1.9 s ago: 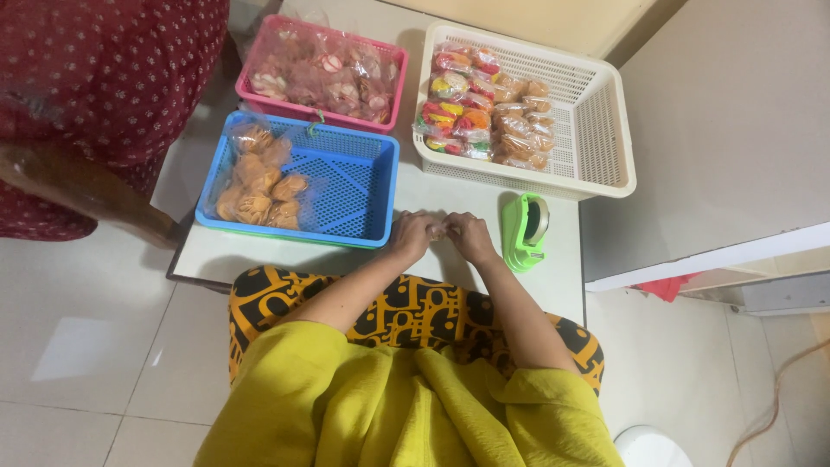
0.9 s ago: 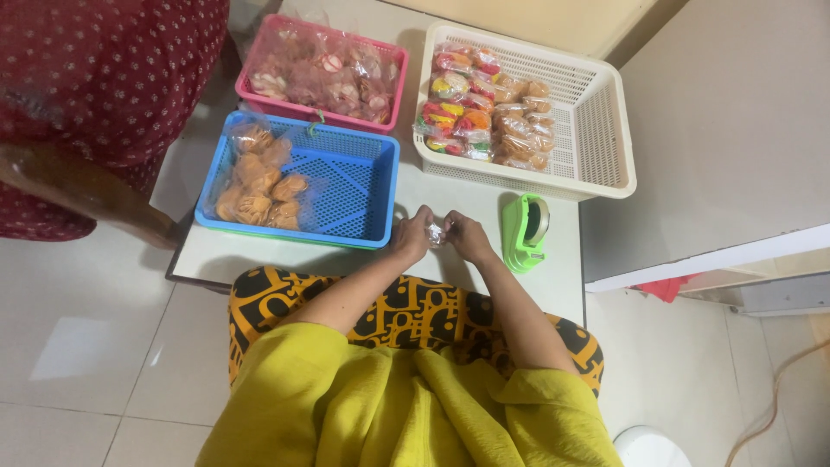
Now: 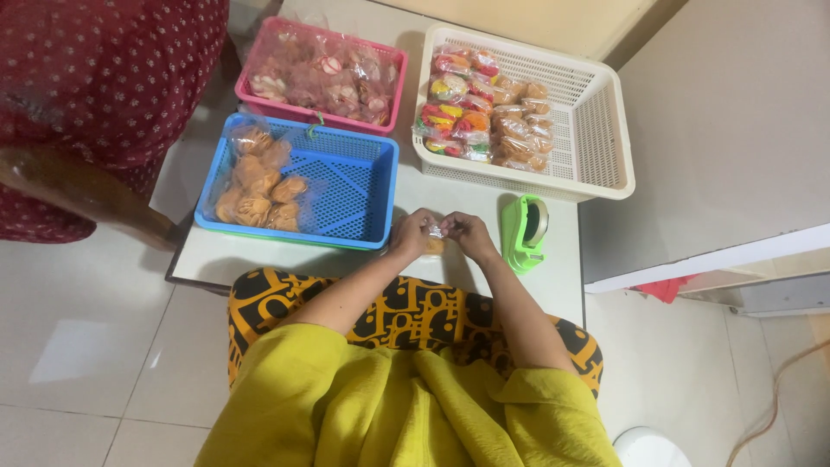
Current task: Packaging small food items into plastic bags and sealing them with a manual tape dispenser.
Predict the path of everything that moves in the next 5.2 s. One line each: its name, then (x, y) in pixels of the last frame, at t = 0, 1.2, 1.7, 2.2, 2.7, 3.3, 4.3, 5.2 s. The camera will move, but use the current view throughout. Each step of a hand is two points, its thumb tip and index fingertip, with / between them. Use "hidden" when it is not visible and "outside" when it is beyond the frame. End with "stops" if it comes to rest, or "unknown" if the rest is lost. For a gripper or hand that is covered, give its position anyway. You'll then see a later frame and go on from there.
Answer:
left hand: (429, 230)/(434, 224) (430, 234)/(431, 233) (436, 235)/(433, 232) (437, 232)/(432, 235) (436, 225)/(430, 226) (434, 224)/(428, 223) (437, 217)/(436, 210) (440, 234)/(452, 212)
right hand: (438, 232)/(438, 226) (440, 229)/(440, 231) (440, 229)/(441, 232) (441, 226)/(441, 229) (443, 223)/(444, 227) (440, 224)/(446, 228) (436, 228)/(439, 211) (502, 209)/(521, 195)

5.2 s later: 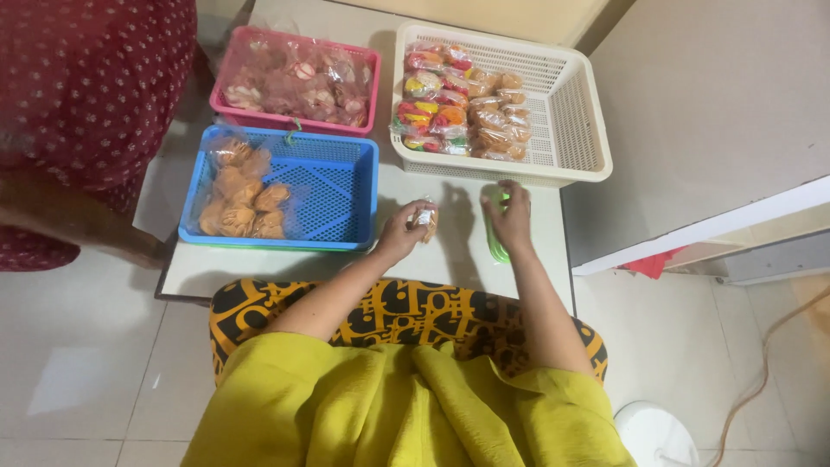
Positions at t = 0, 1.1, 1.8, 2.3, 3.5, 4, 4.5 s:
clear bag of brown biscuits: (425, 222) (416, 217) (419, 220) (426, 220) (423, 223) (419, 213) (463, 170)
left hand: (423, 229)/(434, 207) (414, 220)/(424, 201) (417, 227)/(428, 208) (424, 229)/(436, 204) (425, 237)/(443, 214) (428, 229)/(434, 204) (465, 182)/(470, 141)
right hand: (482, 199)/(500, 184) (524, 239)/(521, 243) (524, 255)/(524, 252) (474, 251)/(474, 246) (430, 226)/(434, 186) (424, 215)/(443, 176) (465, 176)/(463, 169)

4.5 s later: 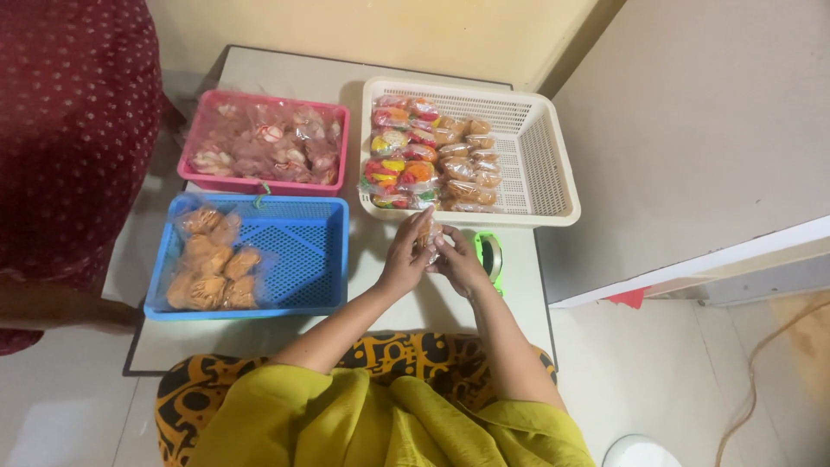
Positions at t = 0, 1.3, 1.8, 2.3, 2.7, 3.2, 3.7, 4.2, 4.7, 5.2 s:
clear bag of brown biscuits: (427, 237) (434, 189) (412, 201) (468, 174) stops
clear bag of brown biscuits: (243, 262) (243, 262) (243, 262) (243, 262) (243, 262) (248, 259) (254, 260) (330, 249) (368, 262) (408, 279)
left hand: (432, 244)/(434, 206) (431, 183)/(412, 172) (392, 218)/(397, 202) (348, 268)/(351, 256) (340, 278)/(341, 264) (273, 247)/(274, 236) (271, 238)/(271, 238) (331, 238)/(335, 222) (372, 251)/(380, 236) (398, 255)/(402, 243)
right hand: (434, 235)/(433, 225) (434, 186)/(430, 176) (430, 203)/(430, 191) (420, 250)/(418, 235) (415, 253)/(412, 238) (412, 257)/(411, 241) (413, 259)/(411, 242) (404, 260)/(399, 241) (388, 278)/(385, 246) (421, 268)/(422, 266)

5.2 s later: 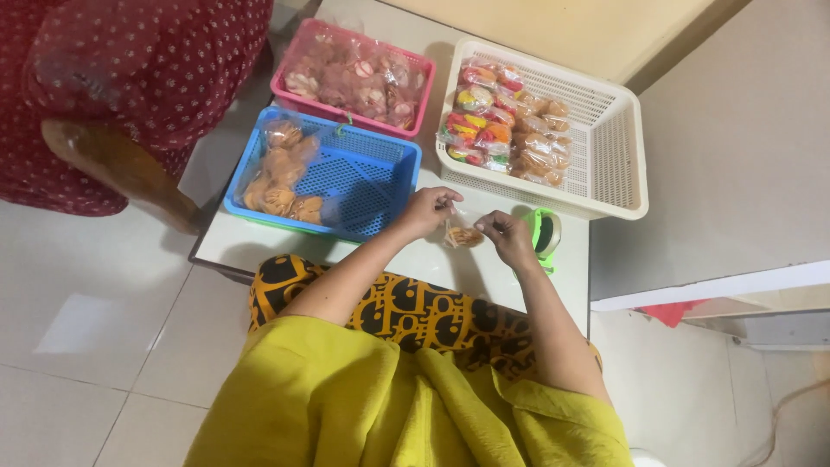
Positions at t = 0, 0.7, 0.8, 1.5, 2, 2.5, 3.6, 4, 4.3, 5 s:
clear bag of brown biscuits: (462, 233) (479, 239) (475, 240) (470, 238) (460, 244) (467, 239) (465, 228) stops
left hand: (454, 210)/(461, 199) (458, 222)/(456, 220) (456, 225)/(456, 223) (441, 239)/(442, 241) (438, 249)/(438, 252) (446, 245)/(444, 244) (437, 244)/(442, 238) (442, 247)/(442, 239) (442, 245)/(445, 237) (437, 240)/(441, 236)
right hand: (476, 226)/(478, 224) (484, 220)/(483, 221) (482, 226)/(481, 227) (470, 239)/(467, 240) (470, 246)/(465, 251) (472, 244)/(468, 243) (460, 234)/(460, 225) (460, 228)/(455, 223) stops

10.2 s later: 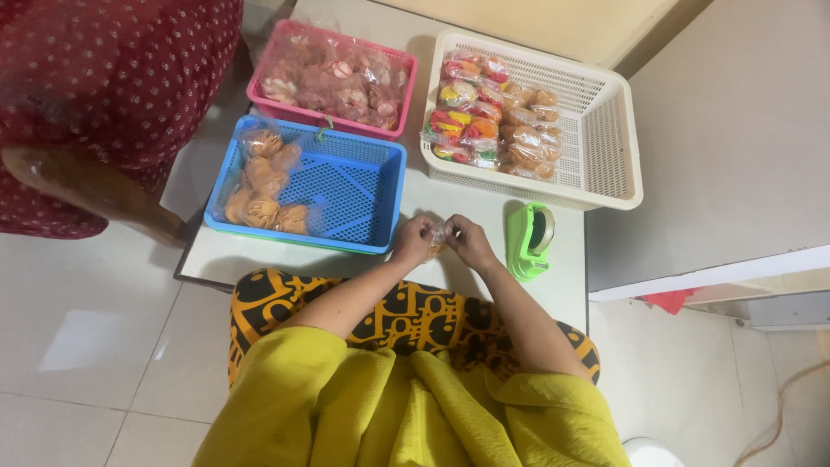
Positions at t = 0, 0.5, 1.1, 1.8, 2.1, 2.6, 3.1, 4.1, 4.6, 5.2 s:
clear bag of brown biscuits: (437, 240) (437, 242) (438, 244) (438, 243) (438, 242) (438, 240) (440, 237) (436, 234) (441, 259) (441, 232)
right hand: (444, 237)/(446, 230) (445, 235)/(444, 231) (438, 245)/(437, 240) (441, 243)/(438, 238) (441, 244)/(437, 238) (441, 243)/(440, 232) (447, 242)/(447, 227) (434, 246)/(437, 231) (440, 252)/(435, 244) (447, 237)/(442, 234)

